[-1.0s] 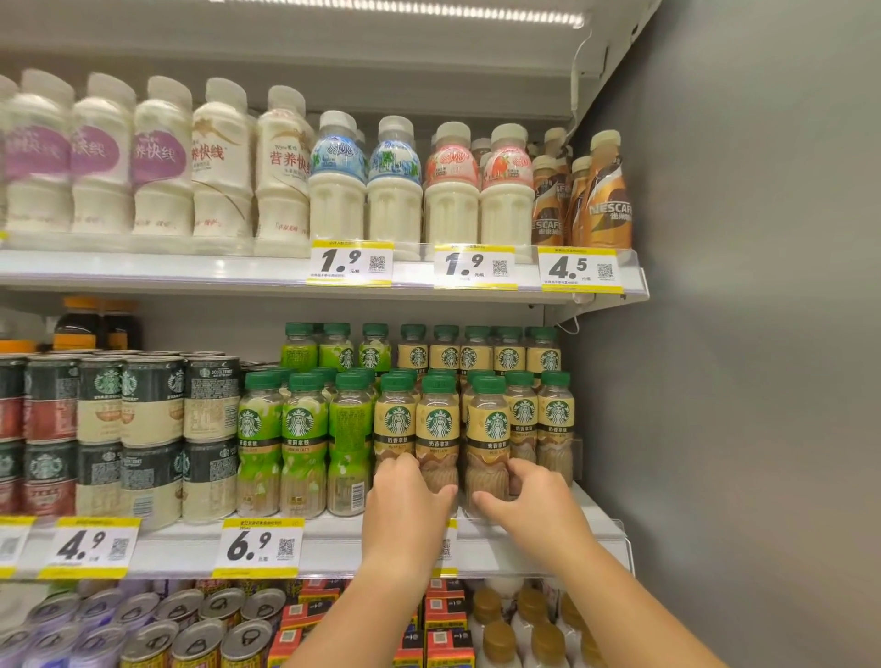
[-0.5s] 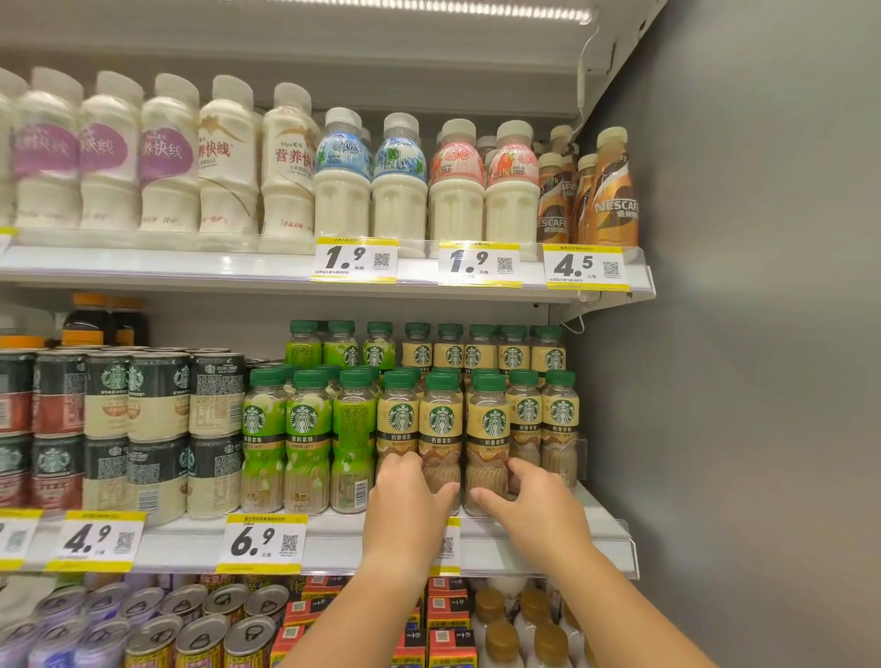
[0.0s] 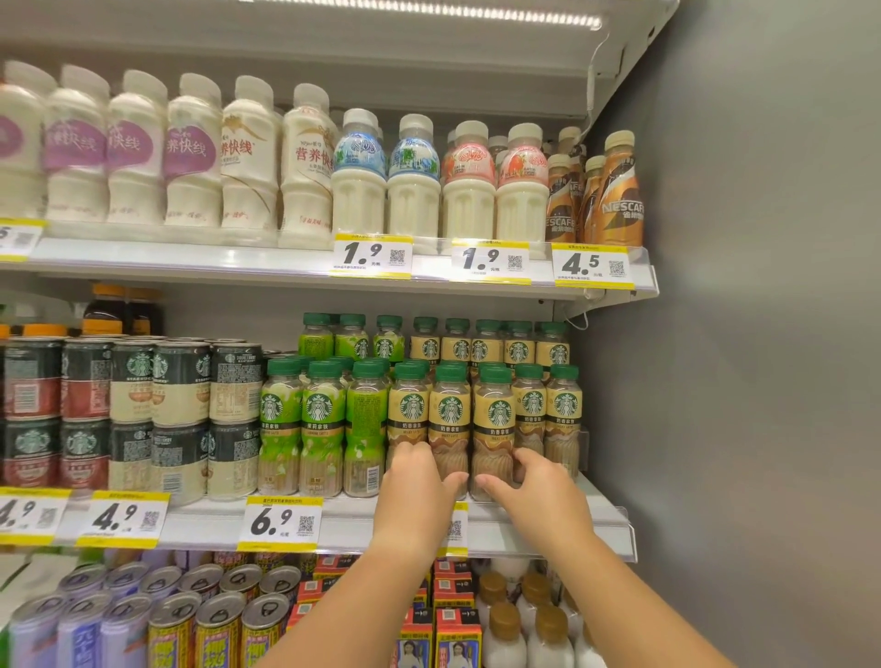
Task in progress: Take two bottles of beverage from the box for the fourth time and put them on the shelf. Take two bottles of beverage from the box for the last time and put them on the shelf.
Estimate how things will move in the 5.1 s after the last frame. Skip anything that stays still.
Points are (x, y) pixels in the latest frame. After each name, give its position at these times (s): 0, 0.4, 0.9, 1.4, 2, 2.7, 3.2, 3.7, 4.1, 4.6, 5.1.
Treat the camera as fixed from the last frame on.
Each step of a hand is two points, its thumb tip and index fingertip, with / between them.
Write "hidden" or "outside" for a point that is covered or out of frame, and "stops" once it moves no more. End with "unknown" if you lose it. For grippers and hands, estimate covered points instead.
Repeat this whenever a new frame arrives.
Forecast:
beige Starbucks coffee bottle with green cap: hidden hidden outside outside outside outside outside (385, 528) (532, 397) (552, 425) (542, 436)
beige Starbucks coffee bottle with green cap: hidden hidden outside outside outside outside outside (521, 561) (616, 408) (606, 442) (593, 442)
left hand: (464, 463)/(435, 457) (422, 582)/(404, 500) outside outside outside outside outside (453, 537)/(430, 475) (562, 413)/(540, 380) (570, 431)/(521, 393) (562, 443)/(509, 408)
right hand: (478, 469)/(515, 440) (472, 557)/(508, 491) outside outside outside outside outside (507, 554)/(544, 506) (584, 402)/(615, 385) (574, 435)/(595, 417) (565, 445)/(589, 423)

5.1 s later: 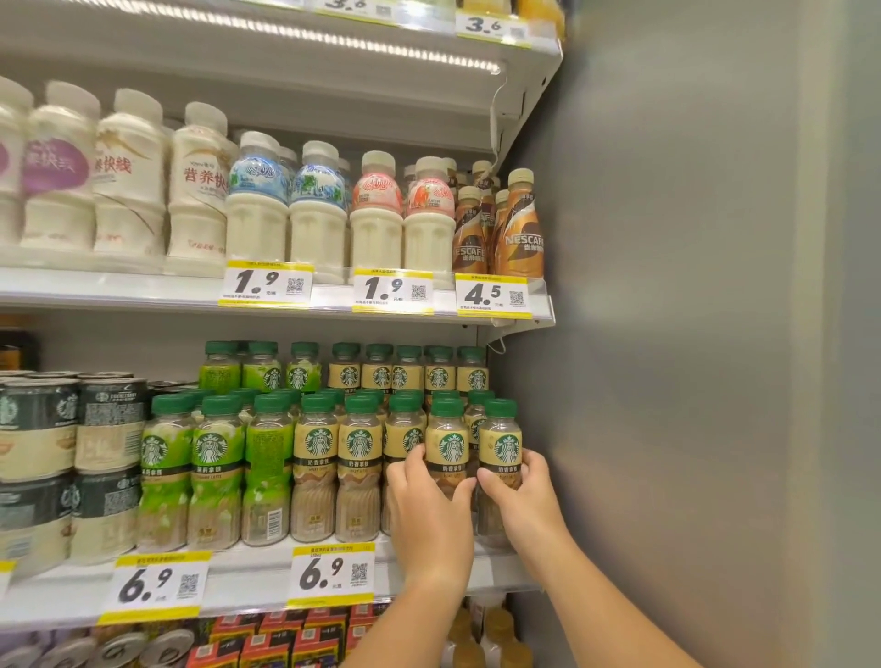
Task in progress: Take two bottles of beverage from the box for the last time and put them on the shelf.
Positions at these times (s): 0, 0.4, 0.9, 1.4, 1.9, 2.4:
left hand: (471, 472)/(420, 439) (466, 494)/(426, 455) (466, 490)/(435, 469) (465, 490)/(422, 476) (463, 490)/(423, 475) (459, 518)/(417, 493)
right hand: (477, 473)/(502, 448) (483, 495)/(505, 463) (479, 491)/(509, 458) (479, 491)/(510, 457) (479, 492)/(512, 457) (475, 497)/(513, 451)

